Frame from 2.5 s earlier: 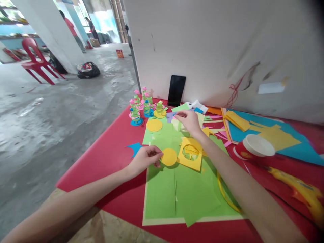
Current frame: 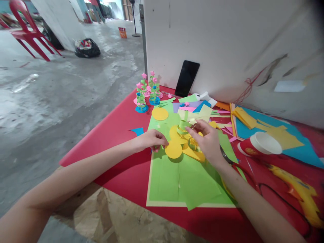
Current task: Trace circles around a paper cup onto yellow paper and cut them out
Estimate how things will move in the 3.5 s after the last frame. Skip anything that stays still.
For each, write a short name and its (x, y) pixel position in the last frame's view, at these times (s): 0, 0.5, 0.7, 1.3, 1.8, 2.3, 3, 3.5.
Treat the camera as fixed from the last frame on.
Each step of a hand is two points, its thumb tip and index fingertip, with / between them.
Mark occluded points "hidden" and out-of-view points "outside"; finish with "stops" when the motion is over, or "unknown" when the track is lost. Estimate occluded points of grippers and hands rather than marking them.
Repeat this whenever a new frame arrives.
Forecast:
yellow paper circle: (173, 150) (174, 147) (175, 150) (169, 153) (165, 150) (152, 124) (135, 117) (135, 116)
green paper spiral tree with yellow base: (181, 130) (184, 131) (182, 133) (179, 141) (179, 140) (178, 137) (173, 97) (170, 98)
left hand: (169, 144)/(167, 147) (170, 141)/(167, 144) (170, 144)/(168, 146) (167, 147)/(164, 149) (161, 144)/(159, 146) (147, 122)/(144, 125) (131, 117)/(128, 117) (131, 117)/(127, 116)
right hand: (187, 129)/(190, 128) (188, 131)/(190, 128) (186, 133)/(188, 129) (187, 144)/(182, 140) (185, 141)/(182, 137) (183, 135)/(182, 132) (173, 89)/(174, 88) (170, 92)/(171, 90)

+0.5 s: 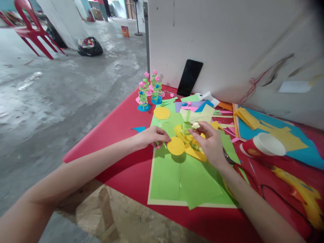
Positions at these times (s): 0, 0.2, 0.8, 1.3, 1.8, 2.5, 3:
yellow paper circle: (176, 146) (177, 149) (171, 152) (167, 149) (155, 123) (138, 115) (137, 115)
green paper spiral tree with yellow base: (186, 130) (184, 132) (181, 140) (181, 139) (180, 136) (175, 96) (172, 97)
left hand: (172, 140)/(169, 143) (171, 143)/(170, 145) (169, 146)/(165, 148) (162, 143)/(160, 145) (149, 120)/(145, 124) (133, 116)/(130, 115) (133, 115)/(129, 114)
right hand: (190, 130)/(193, 127) (188, 132)/(191, 128) (188, 143)/(184, 140) (187, 140)/(184, 136) (185, 134)/(184, 131) (175, 88)/(177, 87) (172, 91)/(173, 89)

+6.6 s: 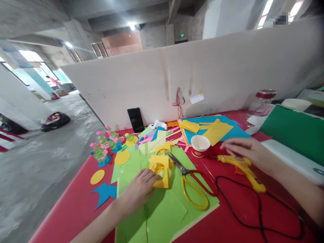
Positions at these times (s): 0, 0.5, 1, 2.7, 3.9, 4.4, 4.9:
folded yellow paper scrap with round hole: (159, 171) (166, 134) (187, 117) (202, 127) stops
large yellow paper sheet: hidden hidden hidden (197, 130) (199, 127) (197, 105) (185, 114)
left hand: (151, 186)/(162, 178) (164, 145)/(164, 140) (186, 128)/(187, 123) (187, 126)/(185, 124) (193, 127)/(192, 125) (179, 79)/(176, 78) (176, 135)/(188, 134)
right hand: (225, 147)/(222, 153) (216, 127)/(215, 126) unknown

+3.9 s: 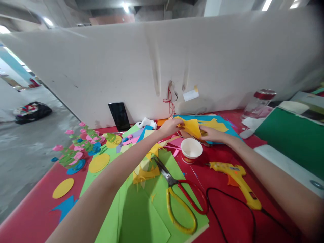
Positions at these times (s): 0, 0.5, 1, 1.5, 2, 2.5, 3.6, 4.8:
large yellow paper sheet: (191, 128) (190, 104) (171, 117) (115, 154) (42, 188) (58, 188) (107, 227) (121, 237)
red and white paper cup: (191, 151) (191, 151) (191, 151) (191, 151) (191, 151) (187, 148) hidden (179, 164)
left hand: (185, 128)/(184, 125) (168, 67)/(164, 66) (146, 162)/(168, 163) unknown

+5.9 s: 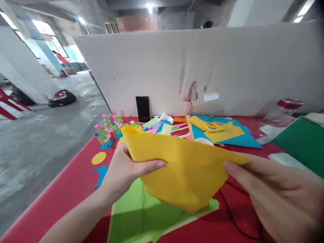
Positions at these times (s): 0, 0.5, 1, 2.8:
large yellow paper sheet: (180, 167) (190, 166) (173, 218) (186, 216)
left hand: (167, 163)/(161, 149) (162, 146)/(162, 143) (173, 159)/(168, 161) (191, 190)/(167, 187)
right hand: (220, 168)/(221, 156) (232, 145)/(231, 138) (218, 148)/(208, 140) (193, 184)/(210, 195)

